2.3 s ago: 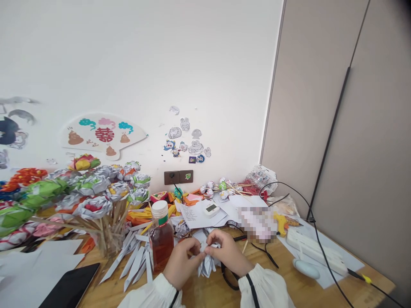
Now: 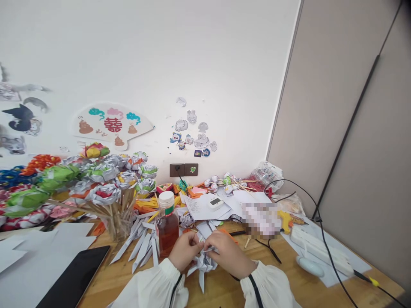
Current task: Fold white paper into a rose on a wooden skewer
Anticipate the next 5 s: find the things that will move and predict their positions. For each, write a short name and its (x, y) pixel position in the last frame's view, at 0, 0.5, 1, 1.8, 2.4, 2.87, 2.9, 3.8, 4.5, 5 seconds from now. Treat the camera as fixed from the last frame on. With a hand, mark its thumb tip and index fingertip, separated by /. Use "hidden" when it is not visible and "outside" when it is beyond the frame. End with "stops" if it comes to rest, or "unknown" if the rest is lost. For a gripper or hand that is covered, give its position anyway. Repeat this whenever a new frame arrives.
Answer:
white folded paper rose: (204, 261) (202, 260) (203, 254) (205, 242) (205, 241) (205, 243) (205, 243) (204, 243) (202, 251) (201, 254)
left hand: (206, 242)/(198, 246) (203, 242)/(197, 246) (200, 237)/(197, 242) (205, 231)/(208, 226) (205, 232)/(206, 224) unknown
right hand: (210, 250)/(204, 253) (206, 255)/(201, 259) (205, 256)/(200, 250) (206, 240)/(205, 240) (207, 237)/(205, 237) (208, 240)/(203, 236) (209, 239)/(203, 236) (205, 244)/(200, 237) (203, 253)/(197, 246) (202, 255)/(194, 248)

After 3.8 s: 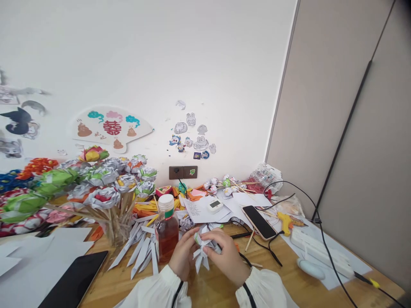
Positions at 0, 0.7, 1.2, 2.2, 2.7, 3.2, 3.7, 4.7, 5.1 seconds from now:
white folded paper rose: (204, 246) (203, 255) (201, 258) (205, 245) (204, 244) stops
left hand: (201, 231)/(201, 231) (204, 236)/(200, 244) (206, 239)/(200, 245) (202, 231)/(204, 229) (200, 232)/(201, 224) (200, 233)/(200, 224) (200, 233)/(200, 226) (202, 233)/(202, 233) (203, 232)/(204, 229)
right hand: (205, 248)/(201, 240) (203, 256)/(198, 250) (202, 259)/(194, 252) (206, 250)/(203, 235) (205, 250)/(201, 234) (203, 250)/(200, 239) (207, 244)/(205, 242) (204, 252)/(198, 239) (207, 249)/(200, 238)

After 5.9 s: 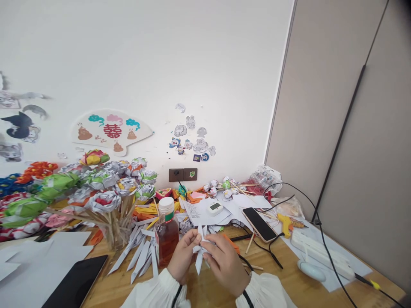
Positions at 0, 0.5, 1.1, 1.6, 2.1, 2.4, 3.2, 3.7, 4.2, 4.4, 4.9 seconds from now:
white folded paper rose: (201, 248) (204, 252) (204, 251) (204, 243) (207, 244) (206, 248) (204, 250) (207, 239) (206, 246) (206, 249) (204, 249)
left hand: (204, 235)/(203, 237) (205, 241)/(201, 245) (206, 243)/(202, 245) (203, 236)/(203, 234) (202, 241)/(199, 235) (196, 230)/(202, 225) (200, 234)/(201, 236) (196, 232)/(200, 232) (201, 236)/(201, 232) (201, 236)/(200, 235) (202, 235)/(200, 236)
right hand: (207, 255)/(200, 245) (204, 257)/(198, 243) (207, 252)/(199, 243) (210, 248)/(210, 228) (206, 253)/(206, 233) (208, 255)/(203, 238) (209, 260)/(206, 237) (209, 248)/(208, 231) (210, 254)/(204, 233) (210, 256)/(202, 236) (207, 256)/(200, 238)

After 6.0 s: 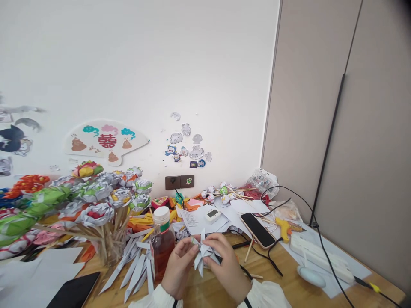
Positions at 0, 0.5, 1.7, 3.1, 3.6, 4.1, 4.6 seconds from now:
white folded paper rose: (204, 252) (206, 249) (203, 261) (205, 253) (204, 259) (205, 261) (205, 266)
right hand: (205, 258)/(201, 244) (206, 259)/(204, 235) (209, 246)/(207, 255) (209, 248)/(205, 244) (206, 252)/(203, 249) (208, 251)/(205, 249) (207, 254)/(205, 249)

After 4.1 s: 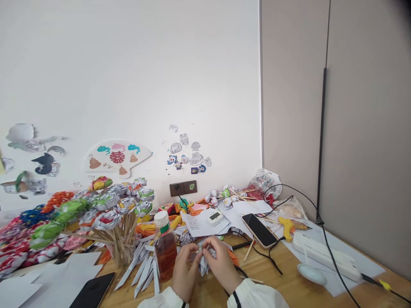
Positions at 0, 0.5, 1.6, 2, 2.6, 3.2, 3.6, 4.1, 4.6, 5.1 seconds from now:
white folded paper rose: (204, 260) (204, 265) (204, 270) (206, 274) (206, 276) (205, 271) (207, 265) (210, 268) stops
left hand: (201, 252)/(199, 250) (202, 251)/(198, 255) (204, 258)/(203, 258) (205, 259)/(199, 267) (207, 259)/(202, 267) (204, 254)/(200, 265) (203, 251)/(201, 260) (208, 258)/(207, 259) (209, 262)/(211, 256) (210, 263)/(209, 265)
right hand: (206, 251)/(203, 249) (206, 254)/(203, 249) (208, 259)/(204, 259) (208, 261)/(205, 263) (209, 264)/(204, 269) (210, 260)/(205, 262) (213, 251)/(212, 248) (214, 257)/(213, 253) (214, 260)/(213, 257) (212, 262)/(213, 259)

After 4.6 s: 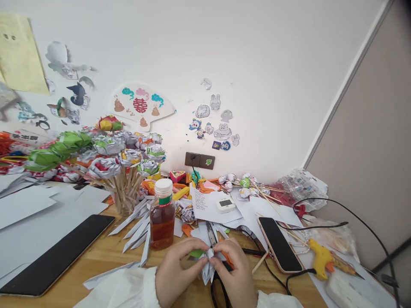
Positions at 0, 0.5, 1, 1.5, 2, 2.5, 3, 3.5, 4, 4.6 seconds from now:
white folded paper rose: (208, 265) (209, 270) (206, 284) (205, 282) (206, 285) (206, 286) (206, 282) (203, 283) (201, 282) (206, 259)
left hand: (206, 258)/(210, 252) (207, 260)/(206, 262) (207, 264)/(202, 265) (201, 264)/(202, 265) (202, 265)/(204, 270) (204, 272)/(206, 271) (208, 261)/(206, 264) (211, 258)/(200, 262) (210, 258)/(199, 261) (204, 244)/(198, 247)
right hand: (213, 258)/(213, 255) (210, 260)/(212, 258) (208, 265)/(212, 261) (209, 265)/(213, 267) (211, 269)/(210, 268) (211, 272)/(208, 270) (213, 268)/(209, 274) (205, 272)/(202, 276) (206, 279)/(198, 275) (227, 246)/(221, 251)

